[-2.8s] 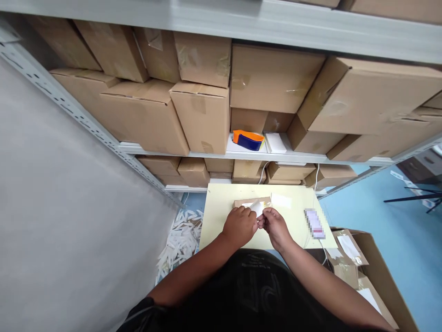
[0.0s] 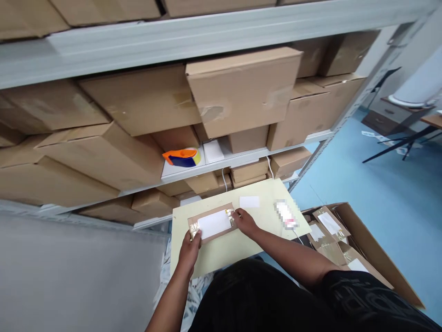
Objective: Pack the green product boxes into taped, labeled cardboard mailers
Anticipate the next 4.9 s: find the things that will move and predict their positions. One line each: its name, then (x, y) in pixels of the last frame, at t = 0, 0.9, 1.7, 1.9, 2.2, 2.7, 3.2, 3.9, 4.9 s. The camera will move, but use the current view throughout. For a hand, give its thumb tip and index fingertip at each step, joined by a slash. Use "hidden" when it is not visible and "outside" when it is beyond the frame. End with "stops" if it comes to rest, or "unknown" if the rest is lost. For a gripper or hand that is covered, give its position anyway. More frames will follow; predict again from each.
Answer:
white shipping label: (213, 224) (313, 210) (351, 245) (361, 272) stops
small taped cardboard mailer: (213, 223) (319, 214) (359, 251) (363, 274) stops
left hand: (200, 229)/(199, 228) (309, 210)/(307, 201) (403, 236)/(389, 229) (388, 233)/(376, 232) (339, 229)/(330, 228) (224, 247)/(227, 246) (171, 306)/(177, 300) outside unknown

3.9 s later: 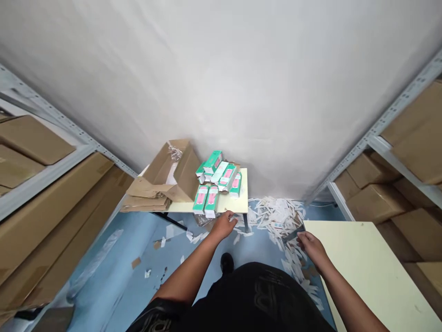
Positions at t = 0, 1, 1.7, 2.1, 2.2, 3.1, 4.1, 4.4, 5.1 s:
green product box: (213, 161) (209, 157) (215, 170) (231, 181) (242, 186) (346, 240) (373, 275) (370, 265) (367, 268)
left hand: (237, 219)/(235, 217) (211, 168)/(206, 161) (203, 179)/(213, 178) (216, 185)/(228, 187) (228, 194)/(238, 188) (347, 241)/(351, 218) (390, 269)/(396, 269) (410, 259)/(398, 252) (389, 256)/(400, 264)
right hand: (298, 233)/(296, 238) (251, 204)/(252, 209) (219, 166)/(215, 168) (230, 180)/(235, 177) (238, 187)/(246, 182) (370, 264)/(360, 257) (367, 270)/(394, 281) (372, 265)/(387, 275) (378, 263)/(385, 277)

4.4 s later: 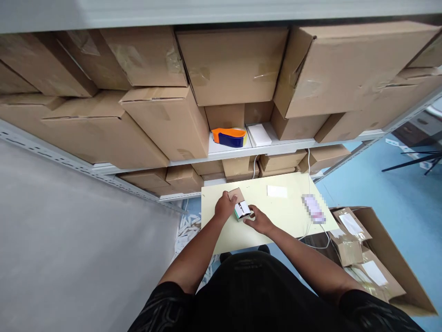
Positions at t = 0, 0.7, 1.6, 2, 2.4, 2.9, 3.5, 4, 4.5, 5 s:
pale green bottle: hidden hidden hidden (247, 207) (238, 205) (257, 201) (265, 213) (257, 214) (241, 221) (236, 218)
left hand: (235, 195)/(231, 197) (236, 208)/(239, 201) (246, 216)/(242, 207) (247, 214)/(245, 203) (229, 212)/(222, 194) (248, 195)/(241, 184) (271, 204)/(254, 197) (265, 210)/(252, 203) (247, 219)/(239, 208) (236, 217)/(230, 204)
right hand: (244, 221)/(247, 209) (242, 216)/(249, 211) (246, 221)/(245, 204) (246, 220)/(247, 206) (255, 218)/(254, 200) (267, 219)/(262, 206) (277, 226)/(269, 216) (264, 230)/(262, 219) (245, 240)/(245, 227) (244, 232)/(240, 223)

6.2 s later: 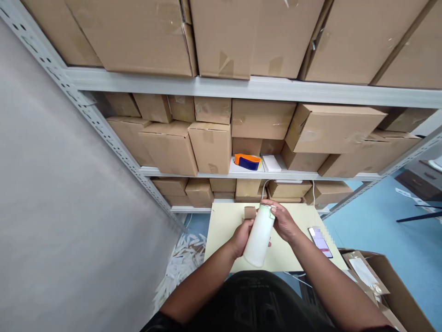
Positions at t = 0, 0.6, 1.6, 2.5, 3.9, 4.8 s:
green product box: (249, 215) (250, 227) (256, 225) (257, 224) (254, 222) (255, 230)
pale green bottle: (259, 236) (262, 207) (256, 225) hidden hidden hidden
left hand: (254, 221)/(265, 230) (246, 224)/(242, 225) (249, 225)/(247, 227) (257, 228)/(258, 221) (252, 230)/(254, 224) (255, 242)/(248, 225)
right hand: (271, 208)/(263, 202) (270, 195)/(274, 188) (261, 226)/(262, 217) (259, 230)/(262, 224) (263, 228)/(260, 226) (263, 241)/(259, 226)

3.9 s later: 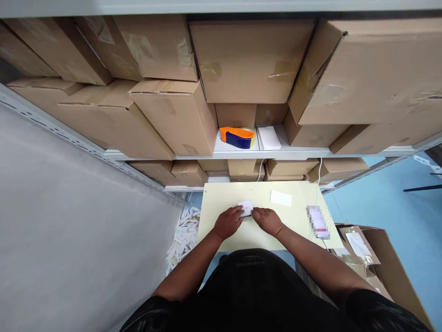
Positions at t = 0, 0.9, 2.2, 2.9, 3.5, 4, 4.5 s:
green product box: (245, 209) (247, 215) (219, 191) stops
orange and blue tape dispenser: (237, 137) (237, 137) (235, 140) (261, 217) (267, 222) (274, 226) (281, 254)
left hand: (241, 218)/(245, 212) (246, 228)/(239, 211) (194, 259)/(197, 257) (198, 274)/(203, 268) (221, 289)/(223, 278) (247, 318)/(244, 302) outside
right hand: (254, 215)/(251, 213) (254, 226)/(252, 211) (245, 150)/(248, 138) (268, 228)/(267, 223) (276, 232)/(271, 223) (283, 237)/(279, 230) (253, 285)/(251, 269)

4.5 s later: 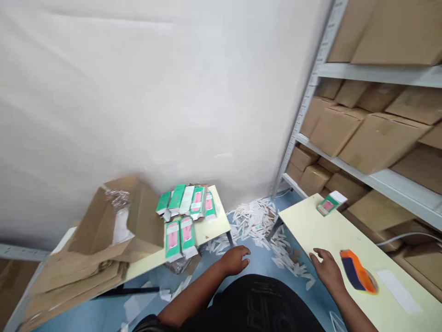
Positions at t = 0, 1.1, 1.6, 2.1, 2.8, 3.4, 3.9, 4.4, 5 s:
folding cardboard carton with white labels: (59, 263) (59, 263) (58, 260) (54, 263) (8, 274) outside outside (90, 231) (264, 212)
left hand: (248, 262)/(251, 256) (103, 297)/(104, 297) (55, 282)/(63, 287) (58, 284)/(61, 287) outside outside outside (16, 249)/(43, 230) (224, 203)/(228, 190)
right hand: (311, 252)/(311, 250) (176, 239)/(179, 240) (147, 262)/(156, 264) (133, 271)/(145, 272) (83, 295)/(96, 294) unknown

